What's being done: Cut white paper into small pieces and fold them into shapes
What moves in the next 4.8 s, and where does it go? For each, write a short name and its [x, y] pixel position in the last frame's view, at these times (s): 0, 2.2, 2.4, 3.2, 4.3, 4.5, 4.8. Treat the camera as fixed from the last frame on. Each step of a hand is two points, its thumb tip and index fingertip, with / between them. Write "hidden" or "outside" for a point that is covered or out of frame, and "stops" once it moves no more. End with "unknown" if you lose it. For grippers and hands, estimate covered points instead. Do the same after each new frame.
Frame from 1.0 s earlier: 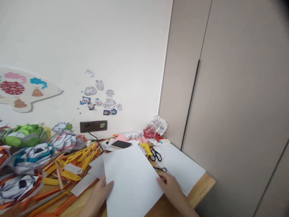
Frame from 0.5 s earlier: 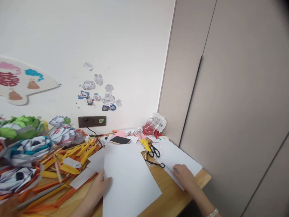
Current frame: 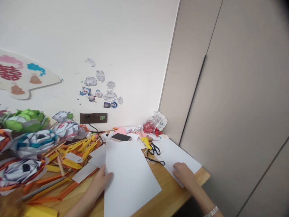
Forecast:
right hand: [175, 171]/[173, 170] [174, 174]/[174, 173] [176, 174]/[174, 175] [177, 174]/[174, 175] [183, 181]/[177, 172] [183, 180]/[178, 173] [183, 173]/[179, 172]

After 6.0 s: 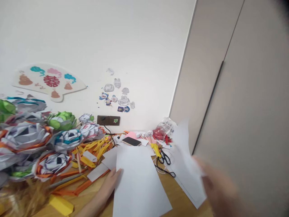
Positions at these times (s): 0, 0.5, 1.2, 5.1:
bunch of white paper sheets: [139, 181] [133, 181] [143, 155] [154, 162]
single white paper sheet: [184, 151] [135, 181] hidden hidden
right hand: [203, 177]/[193, 162] outside/[126, 190] [171, 152]/[169, 149] unknown

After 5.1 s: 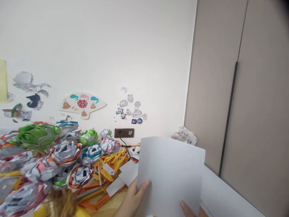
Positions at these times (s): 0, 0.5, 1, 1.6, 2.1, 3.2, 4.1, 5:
bunch of white paper sheets: [170, 179] [168, 178] [162, 180] [160, 198] [155, 203] [155, 191] stops
left hand: [149, 179]/[152, 177] [147, 181]/[150, 179] [145, 178]/[147, 178] [148, 192]/[151, 195] [147, 195]/[147, 202] outside/[141, 209] outside/[139, 213] outside/[138, 211]

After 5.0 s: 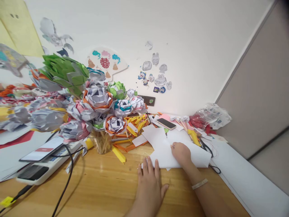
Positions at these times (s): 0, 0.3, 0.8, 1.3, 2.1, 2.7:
left hand: [168, 182]/[157, 160] [169, 182]/[157, 160] [170, 182]/[156, 160] [169, 182]/[155, 161] [167, 185]/[155, 161] [160, 187]/[152, 161]
right hand: [173, 145]/[173, 149] [173, 145]/[173, 149] [173, 145]/[173, 148] [173, 146]/[173, 148] [155, 146]/[152, 146] [186, 147]/[181, 146]

